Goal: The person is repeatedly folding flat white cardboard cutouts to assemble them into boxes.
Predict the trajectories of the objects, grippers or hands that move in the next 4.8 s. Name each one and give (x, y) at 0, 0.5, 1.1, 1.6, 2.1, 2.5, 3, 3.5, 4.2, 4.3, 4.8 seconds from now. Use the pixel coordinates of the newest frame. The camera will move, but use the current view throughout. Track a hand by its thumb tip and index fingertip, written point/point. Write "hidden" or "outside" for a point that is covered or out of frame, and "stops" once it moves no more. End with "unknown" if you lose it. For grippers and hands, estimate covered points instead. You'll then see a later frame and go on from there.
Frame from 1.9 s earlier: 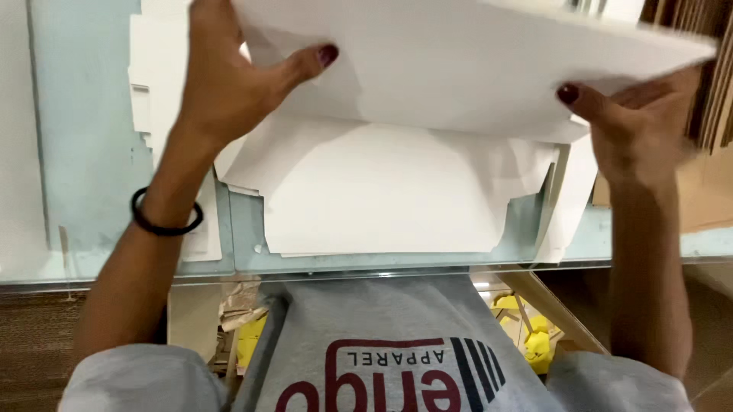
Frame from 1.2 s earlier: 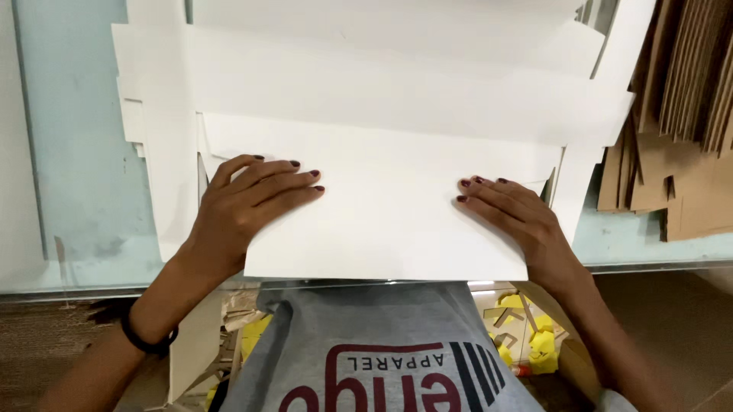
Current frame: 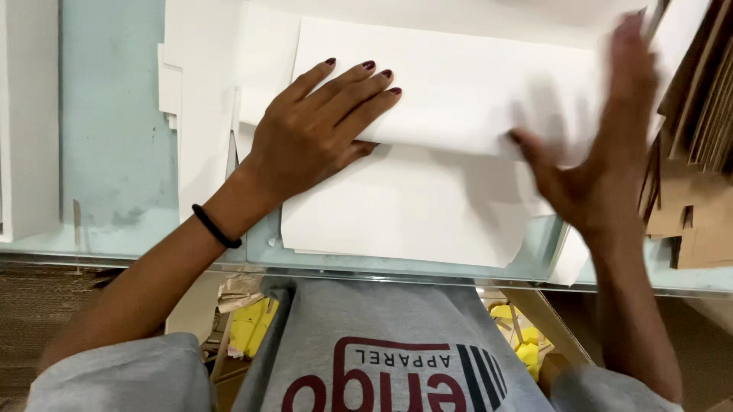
white cardboard box cutouts: (429, 69) (413, 78) (412, 90) (420, 78) (421, 72) (423, 75) (431, 74) (414, 69) (414, 74) (411, 83) (419, 77)
left hand: (385, 127)/(394, 89) (375, 122)/(387, 109) (368, 121)/(387, 118) (397, 114)/(420, 97) (458, 127)/(466, 125) (457, 127)/(465, 127) (464, 130)/(466, 128) (407, 120)/(419, 115) (407, 187)/(415, 133) (407, 186)/(420, 134) (330, 151)/(299, 160)
right hand: (499, 131)/(597, 49) (416, 137)/(405, 122) (419, 140)/(400, 134) (483, 147)/(491, 119) (490, 138)/(478, 133) (509, 141)/(503, 151) (552, 152)/(545, 160) (508, 137)/(491, 137) (433, 184)/(430, 145) (429, 181)/(420, 145) (492, 171)/(489, 167)

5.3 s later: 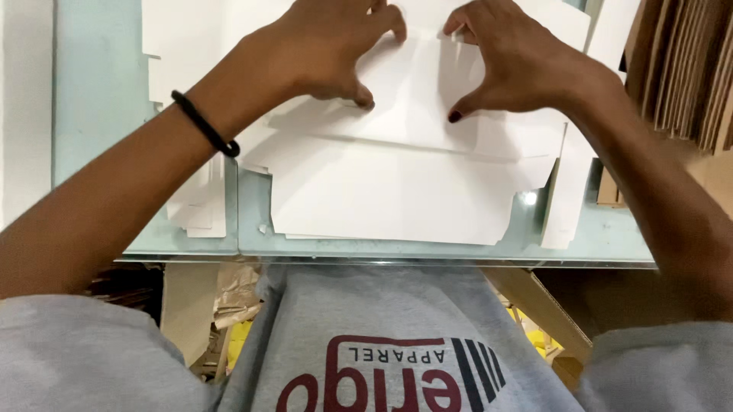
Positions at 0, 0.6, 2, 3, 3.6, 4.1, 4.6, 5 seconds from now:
white cardboard box cutouts: (418, 57) (428, 69) (401, 61) (411, 60) (410, 60) (418, 56) (402, 67) (406, 67)
left hand: (366, 111)/(392, 38) (390, 102)/(384, 80) (413, 180)/(421, 100) (438, 76)/(404, 105) (450, 74)/(406, 105) (379, 65)/(332, 92) (392, 89)/(353, 102) (411, 93)/(366, 111)
right hand: (454, 123)/(450, 35) (467, 115)/(469, 92) (437, 70)/(485, 120) (445, 81)/(464, 129) (500, 78)/(512, 133) (510, 80)/(523, 133) (500, 83)/(511, 142) (492, 83)/(510, 141)

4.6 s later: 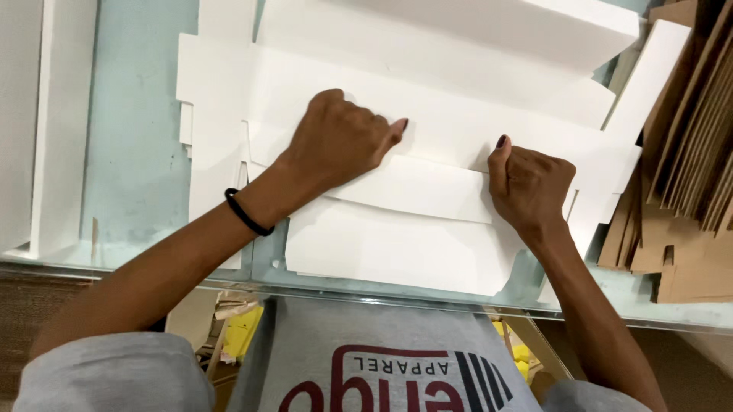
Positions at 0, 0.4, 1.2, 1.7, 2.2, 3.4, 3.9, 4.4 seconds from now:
white cardboard box cutouts: (418, 114) (421, 115) (428, 116) (423, 112) (432, 130) (424, 25) (436, 73) (434, 78)
left hand: (406, 137)/(368, 144) (424, 143)/(380, 153) (444, 161)/(407, 172) (406, 137)/(368, 150) (357, 17)/outside (323, 123)/(308, 87) (318, 140)/(331, 135) (341, 221)/(342, 195)
right hand: (511, 138)/(515, 194) (502, 138)/(514, 193) (459, 144)/(468, 192) (473, 145)/(472, 194) (442, 184)/(457, 191) (598, 76)/(574, 10) (460, 235)/(444, 210) (460, 223)/(437, 214)

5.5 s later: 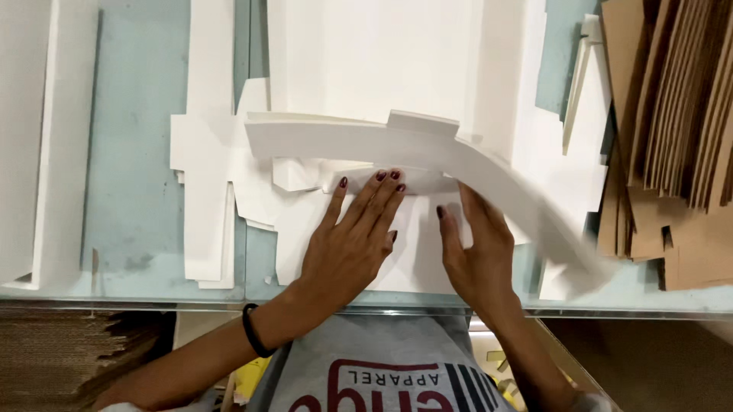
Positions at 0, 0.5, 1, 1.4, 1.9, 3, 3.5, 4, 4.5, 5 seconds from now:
white cardboard box cutouts: (407, 63) (404, 42) (405, 59) (411, 26) (413, 48) (400, 53) (398, 68) (396, 67) (405, 86) (402, 94)
left hand: (394, 231)/(401, 188) (405, 227)/(403, 178) (387, 225)/(389, 174) (379, 212)/(372, 158) (390, 139)/(410, 104) (366, 211)/(374, 202) (385, 199)/(373, 184) (382, 213)/(371, 203) (376, 160)/(374, 163) (381, 161)/(369, 182)
right hand: (442, 200)/(454, 184) (411, 232)/(417, 184) (407, 238)/(414, 179) (400, 230)/(411, 169) (462, 179)/(463, 158) (433, 224)/(402, 205) (416, 198)/(397, 186) (408, 209)/(397, 208) (411, 184)/(400, 159) (414, 167)/(412, 177)

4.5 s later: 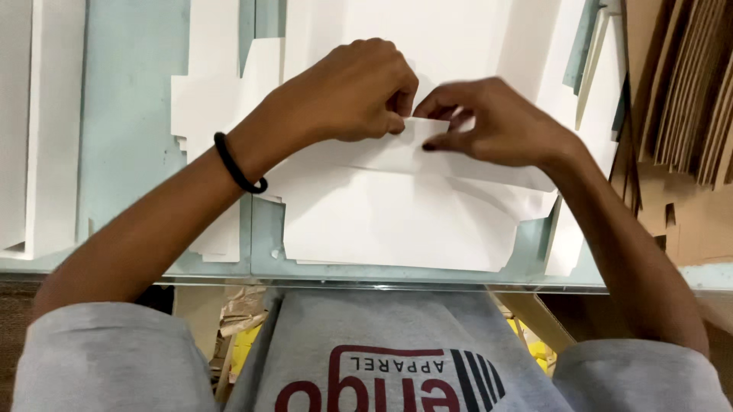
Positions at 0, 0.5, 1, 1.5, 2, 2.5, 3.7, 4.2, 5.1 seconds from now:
white cardboard box cutouts: (429, 40) (425, 49) (421, 53) (461, 72) (467, 72) (463, 72) (473, 67) (473, 66) (485, 65)
left hand: (394, 121)/(392, 123) (400, 122)/(386, 144) (391, 160)/(395, 132) (481, 176)/(468, 186) (481, 147)/(475, 169) (490, 134)/(492, 148) (522, 182)/(536, 160) (527, 177)/(550, 158) (544, 199)/(554, 178)
right hand: (429, 146)/(419, 121) (432, 130)/(430, 140) (414, 173)/(416, 147) (585, 202)/(612, 170) (492, 207)/(482, 184) (573, 180)/(575, 169) (554, 167)/(560, 184) (554, 176)/(573, 181) (561, 195)/(555, 187)

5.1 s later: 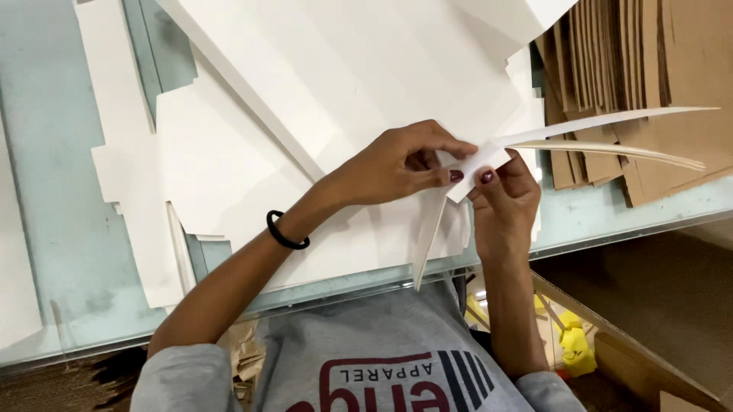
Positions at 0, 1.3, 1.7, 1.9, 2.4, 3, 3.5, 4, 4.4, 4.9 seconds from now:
white cardboard box cutouts: (372, 63) outside (318, 23) (305, 66) (305, 64) (318, 37) (318, 2) (324, 20) (320, 16) (313, 27)
left hand: (459, 175)/(469, 152) (57, 64)/(23, 9) (268, 217)/(260, 194) (302, 216)/(313, 207) (330, 249)/(274, 190) (307, 184)/(296, 148) (301, 169)/(291, 128) (350, 165)/(354, 120) (365, 188)/(347, 119) (331, 121)/(341, 82)

